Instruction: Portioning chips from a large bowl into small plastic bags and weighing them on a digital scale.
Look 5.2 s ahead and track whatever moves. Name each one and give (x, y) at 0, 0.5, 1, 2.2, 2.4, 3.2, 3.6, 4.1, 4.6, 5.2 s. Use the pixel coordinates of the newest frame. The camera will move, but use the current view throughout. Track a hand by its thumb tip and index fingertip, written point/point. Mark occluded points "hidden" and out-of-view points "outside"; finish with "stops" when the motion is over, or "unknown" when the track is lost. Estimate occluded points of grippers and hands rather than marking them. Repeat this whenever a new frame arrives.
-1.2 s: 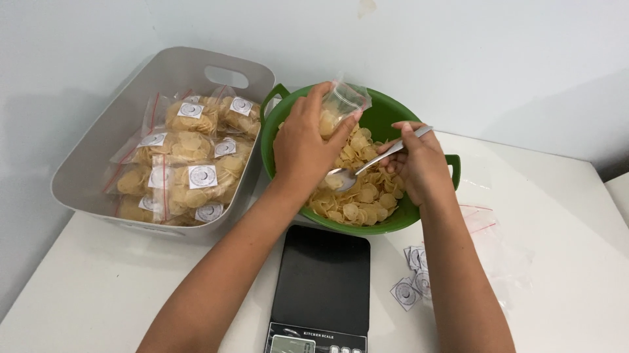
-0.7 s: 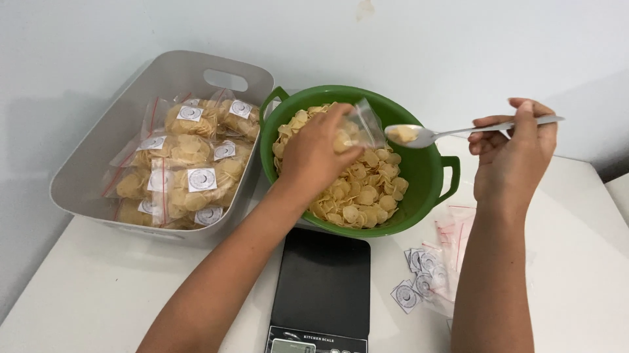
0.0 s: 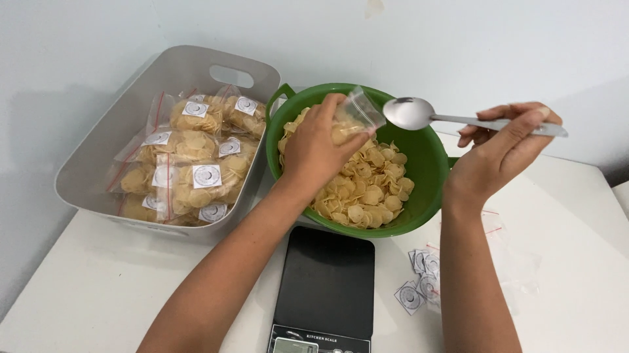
small clear zip bag of chips: (354, 117) (355, 114) (355, 114) (354, 114) (361, 125) (345, 107) (349, 110) (352, 113) stops
metal spoon: (462, 120) (389, 150) (389, 157) (440, 143) (465, 134) (399, 138) (394, 151) (379, 162) (427, 136) (437, 134)
left hand: (369, 134)/(348, 106) (369, 133)/(346, 98) (370, 135)/(348, 101) (363, 132)/(346, 108) (366, 143)/(352, 112) (354, 121)/(335, 84) (358, 127)/(340, 91) (361, 132)/(342, 96) (357, 137)/(338, 102) (360, 133)/(341, 103)
right hand: (540, 116)/(511, 114) (411, 114)/(397, 122) (413, 120)/(396, 126) (493, 107)/(470, 112) (522, 104)/(502, 109) (410, 120)/(395, 134) (415, 119)/(396, 138) (393, 134)/(380, 151) (473, 107)/(451, 119) (479, 101)/(456, 121)

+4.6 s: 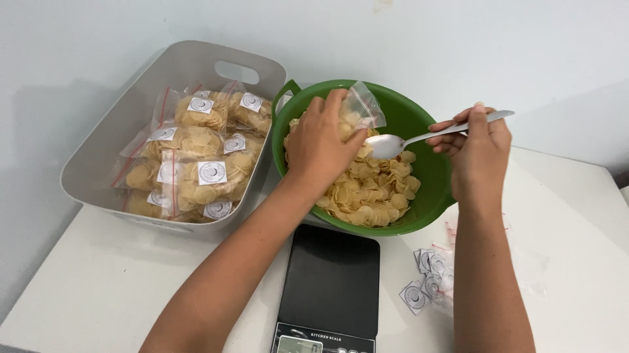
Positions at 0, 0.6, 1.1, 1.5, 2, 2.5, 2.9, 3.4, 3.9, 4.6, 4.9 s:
small clear zip bag of chips: (359, 112) (361, 112) (360, 113) (358, 112) (357, 111) (370, 131) (363, 116) (364, 115) (357, 110) (360, 112) (371, 130)
metal spoon: (435, 134) (446, 133) (394, 161) (401, 155) (460, 136) (431, 119) (484, 115) (398, 155) (385, 163) (462, 129) (471, 120)
left hand: (364, 135)/(346, 99) (367, 131)/(348, 101) (366, 137)/(349, 103) (364, 135)/(344, 101) (362, 130)/(344, 98) (381, 157)/(366, 118) (374, 132)/(354, 114) (377, 130)/(357, 100) (368, 125)/(347, 93) (370, 127)/(351, 102) (383, 151)/(373, 113)
right hand: (483, 106)/(460, 118) (490, 99)/(465, 119) (415, 128)/(399, 142) (436, 123)/(421, 129) (507, 110)/(494, 113) (477, 98)/(456, 107) (549, 97)/(515, 106) (420, 121)/(397, 142) (411, 128)/(395, 143) (512, 108)/(499, 116) (531, 99)/(510, 111)

